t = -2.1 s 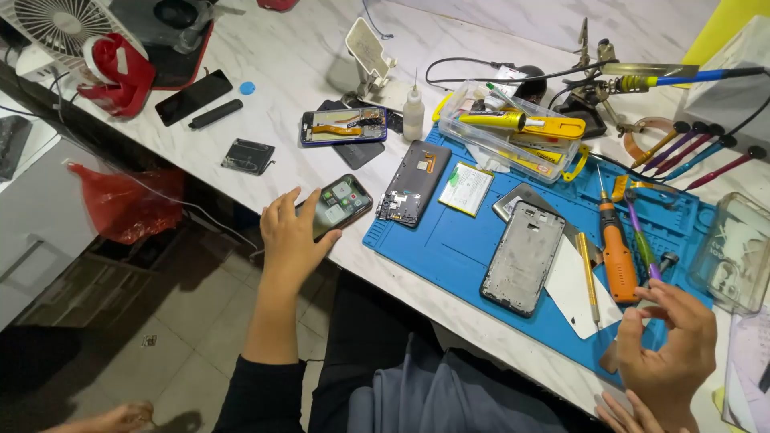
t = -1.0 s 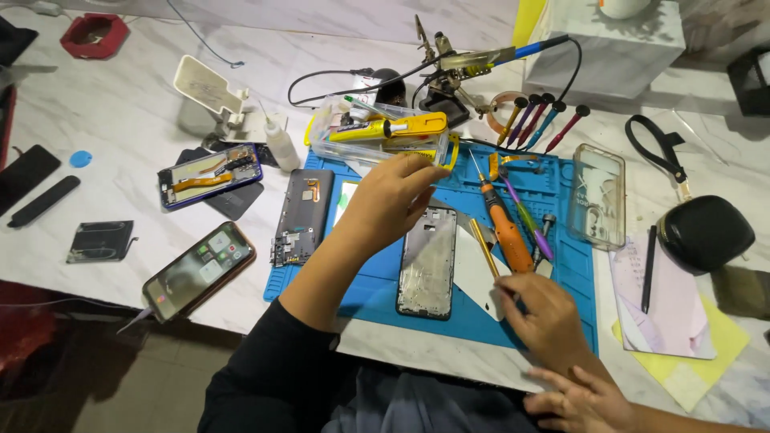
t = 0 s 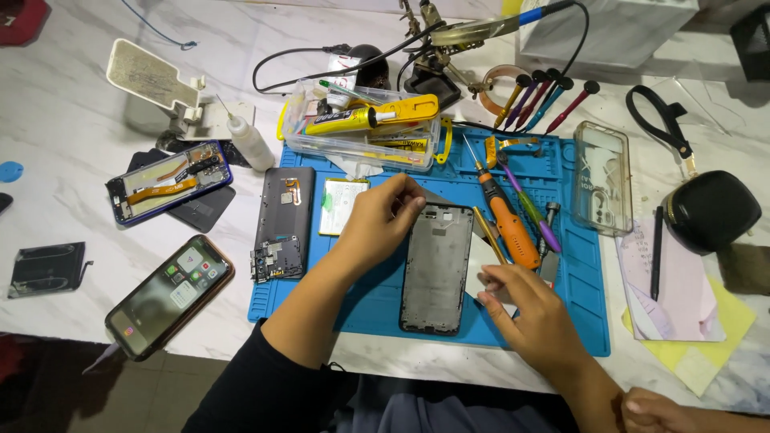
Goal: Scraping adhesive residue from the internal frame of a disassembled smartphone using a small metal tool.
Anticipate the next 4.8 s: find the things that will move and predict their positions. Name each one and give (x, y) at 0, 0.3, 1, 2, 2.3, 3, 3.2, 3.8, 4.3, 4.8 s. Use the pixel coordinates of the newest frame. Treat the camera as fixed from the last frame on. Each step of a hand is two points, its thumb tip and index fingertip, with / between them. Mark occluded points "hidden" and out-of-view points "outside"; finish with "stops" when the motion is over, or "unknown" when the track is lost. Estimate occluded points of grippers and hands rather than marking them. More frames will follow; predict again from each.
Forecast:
gray smartphone internal frame: (437, 268) (451, 246) (471, 263) (413, 233) (411, 238) (409, 239) (410, 240) (402, 224) (415, 229) (422, 237)
iridescent purple-green brush: (529, 207) (529, 207) (529, 207) (529, 207) (529, 207) (529, 207) (529, 207) (517, 180) (435, 241) (432, 236)
left hand: (421, 201)/(420, 204) (412, 184)/(410, 193) (435, 235)/(460, 177) (352, 194)/(433, 175) (350, 190)/(431, 178) (349, 192)/(434, 179) (356, 192)/(435, 180) (345, 181)/(428, 168) (359, 187)/(441, 183) (369, 195)/(451, 194)
right hand: (482, 298)/(481, 271) (475, 285)/(485, 257) (509, 275)/(500, 281) (544, 252)/(549, 235) (497, 254)/(492, 231) (510, 202)/(517, 178) (514, 204)/(527, 187) (527, 196)/(518, 190) (459, 267)/(440, 235) (446, 260)/(433, 225)

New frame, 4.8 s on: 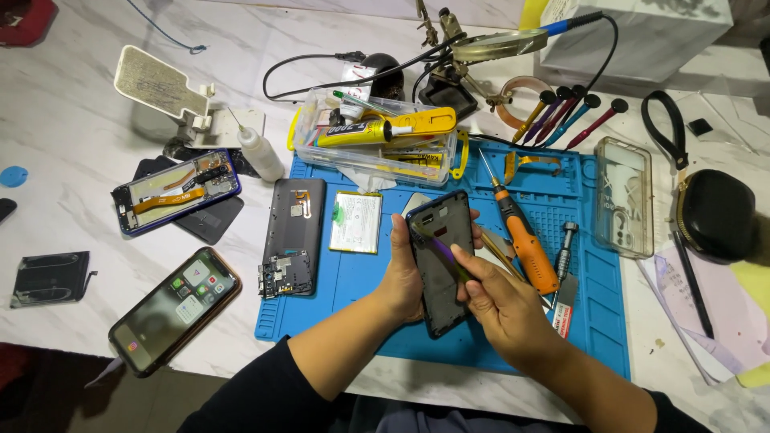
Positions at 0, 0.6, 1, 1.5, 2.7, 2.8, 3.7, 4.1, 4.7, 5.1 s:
gray smartphone internal frame: (444, 262) (397, 235) (364, 208) (365, 212) (423, 256) (425, 259) (447, 301) (442, 292) (451, 316) (445, 301)
iridescent purple-green brush: (451, 257) (422, 287) (434, 286) (445, 282) (483, 236) (486, 236) (483, 231) (504, 224) (483, 244) (496, 237)
left hand: (391, 218)/(476, 217) (325, 193)/(415, 179) (284, 181)/(375, 153) (285, 179)/(372, 155) (384, 185)/(451, 210) (386, 185)/(458, 213) (428, 210)/(501, 264) (413, 203)/(489, 255) (437, 220)/(507, 283) (414, 211)/(495, 268)
right hand: (469, 288)/(455, 250) (459, 315)/(432, 280) (492, 307)/(449, 285) (499, 292)/(457, 282) (508, 243)/(491, 239) (514, 245)/(492, 234) (519, 249)/(500, 246) (540, 245)/(518, 227) (528, 251)/(494, 247) (539, 249)/(509, 240)

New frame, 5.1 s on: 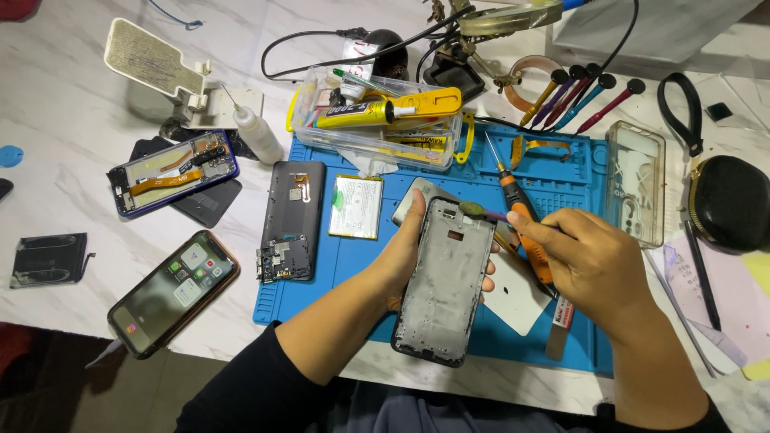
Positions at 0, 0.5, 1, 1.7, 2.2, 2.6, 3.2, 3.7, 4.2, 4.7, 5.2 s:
gray smartphone internal frame: (444, 281) (440, 278) (438, 273) (430, 253) (419, 235) (410, 226) (374, 205) (376, 204) (389, 206) (391, 206) (413, 225)
iridescent purple-green brush: (498, 216) (503, 215) (500, 211) (514, 202) (477, 222) (478, 232) (471, 250) (434, 281) (432, 273) (438, 272) (432, 266)
left hand: (414, 189)/(496, 248) (415, 186)/(488, 242) (414, 182)/(486, 236) (390, 175)/(470, 210) (369, 173)/(446, 183) (347, 167)/(429, 172) (297, 164)/(380, 149) (300, 168)/(384, 146) (314, 167)/(400, 166) (320, 169)/(399, 163) (352, 168)/(427, 171)
right hand: (542, 229)/(512, 220) (561, 232)/(519, 214) (547, 225)/(513, 212) (567, 226)/(533, 204) (523, 246)/(490, 224) (535, 254)/(491, 231) (522, 276)/(485, 257) (482, 281)/(446, 278) (483, 278)/(444, 270) (498, 281)/(450, 269) (485, 264)/(443, 260)

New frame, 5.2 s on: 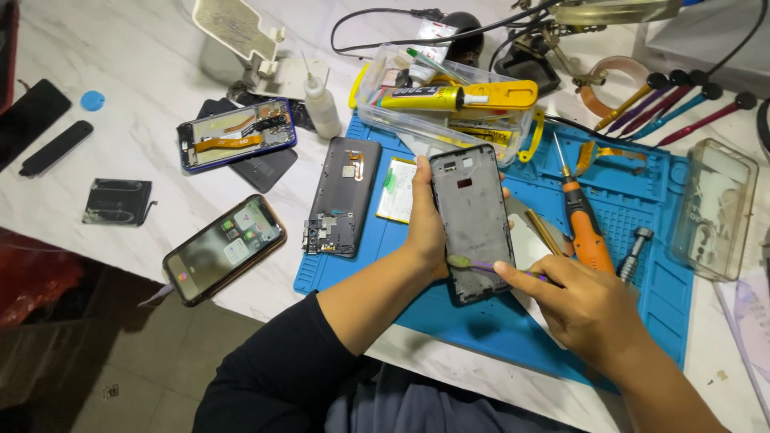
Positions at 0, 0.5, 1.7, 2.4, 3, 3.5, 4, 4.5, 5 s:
gray smartphone internal frame: (473, 224) (499, 263) (494, 255) (486, 248) (487, 245) (465, 212) (464, 213) (467, 218) (487, 249)
iridescent purple-green brush: (486, 268) (506, 257) (501, 263) (489, 272) (490, 276) (476, 286) (485, 294) (505, 289) (547, 241)
left hand: (418, 156)/(496, 169) (487, 176)/(554, 222) (473, 171)/(543, 215) (459, 162)/(534, 199) (456, 161)/(537, 196) (410, 147)/(499, 161) (413, 151)/(499, 160) (417, 145)/(500, 164) (446, 165)/(532, 203)
right hand: (543, 275)/(501, 264) (555, 273)/(523, 260) (531, 295)/(516, 261) (529, 302)/(507, 270) (533, 301)/(509, 272) (518, 318)/(491, 282) (537, 315)/(498, 291) (589, 314)/(523, 288) (602, 263)/(566, 249)

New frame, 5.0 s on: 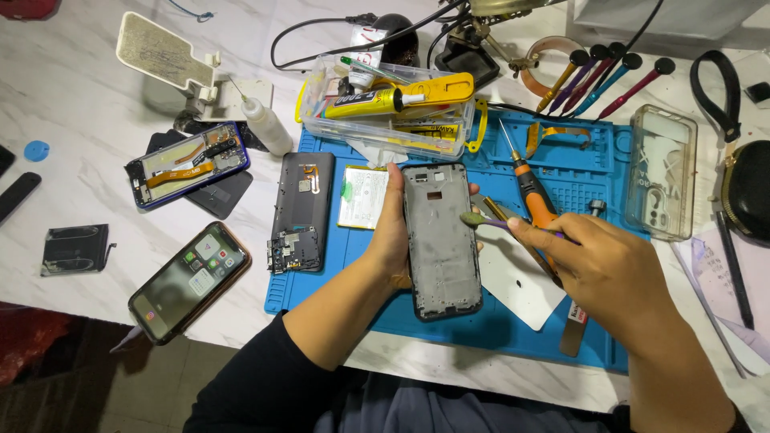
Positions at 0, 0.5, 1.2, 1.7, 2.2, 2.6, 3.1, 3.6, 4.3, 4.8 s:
gray smartphone internal frame: (442, 241) (452, 256) (438, 235) (411, 210) (417, 212) (426, 219) (408, 204) (444, 196) (419, 177) (419, 182)
iridescent purple-green brush: (499, 224) (554, 177) (487, 252) stops
gold craft knife handle: (503, 218) (503, 218) (503, 218) (503, 218) (503, 218) (503, 218) (503, 218) (503, 218) (502, 225) (546, 287)
left hand: (389, 164)/(479, 190) (410, 173)/(502, 211) (379, 169)/(480, 181) (333, 173)/(428, 148) (336, 176)/(441, 160) (353, 181)/(454, 172) (322, 169)/(427, 145) (388, 172)/(491, 173) (366, 167)/(453, 158) (367, 168)/(455, 159)
right hand: (554, 238)/(516, 230) (586, 207)/(575, 185) (517, 255)/(478, 254) (497, 257)/(464, 234) (444, 333)/(429, 283) (437, 336)/(423, 277) (474, 279)/(473, 234) (500, 253)/(477, 244) (523, 244)/(514, 223) (527, 288)/(547, 285)

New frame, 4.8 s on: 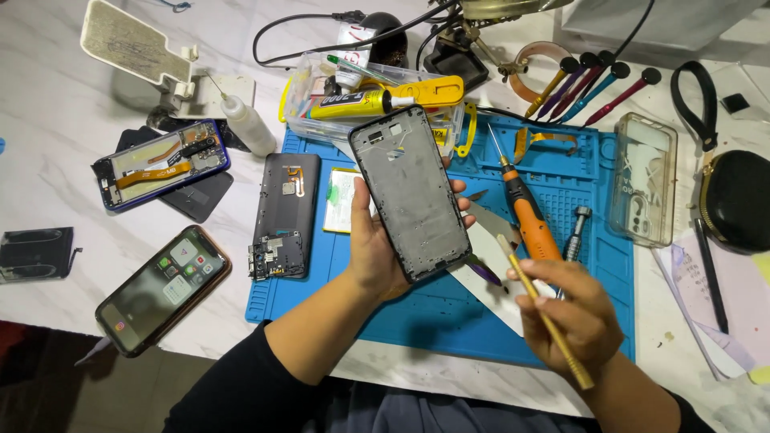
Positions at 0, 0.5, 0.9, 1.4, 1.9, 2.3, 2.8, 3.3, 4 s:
gray smartphone internal frame: (410, 194) (383, 183) (369, 177) (458, 282) (470, 283) (476, 293) stops
gold craft knife handle: (545, 313) (524, 295) (529, 226) (560, 220) (586, 220) (605, 228) (631, 218) (604, 225) (593, 228)
small craft knife blade: (478, 196) (478, 196) (478, 196) (478, 196) (478, 196) (488, 201) (506, 211) (533, 224) (517, 219)
left hand: (356, 178)/(447, 170) (329, 176)/(413, 147) (316, 164)/(397, 138) (461, 279)/(471, 260) (437, 247)/(438, 240) (482, 201)/(491, 186) (532, 209)/(538, 183) (538, 243)/(529, 204) (536, 244)/(509, 212)
right hand: (520, 305)/(540, 302) (497, 274)/(519, 277) (519, 238)/(534, 218) (552, 223)/(572, 202) (576, 223)/(595, 202) (591, 228)/(616, 203) (640, 216)/(648, 206) (619, 218)/(618, 215) (609, 224)/(608, 219)

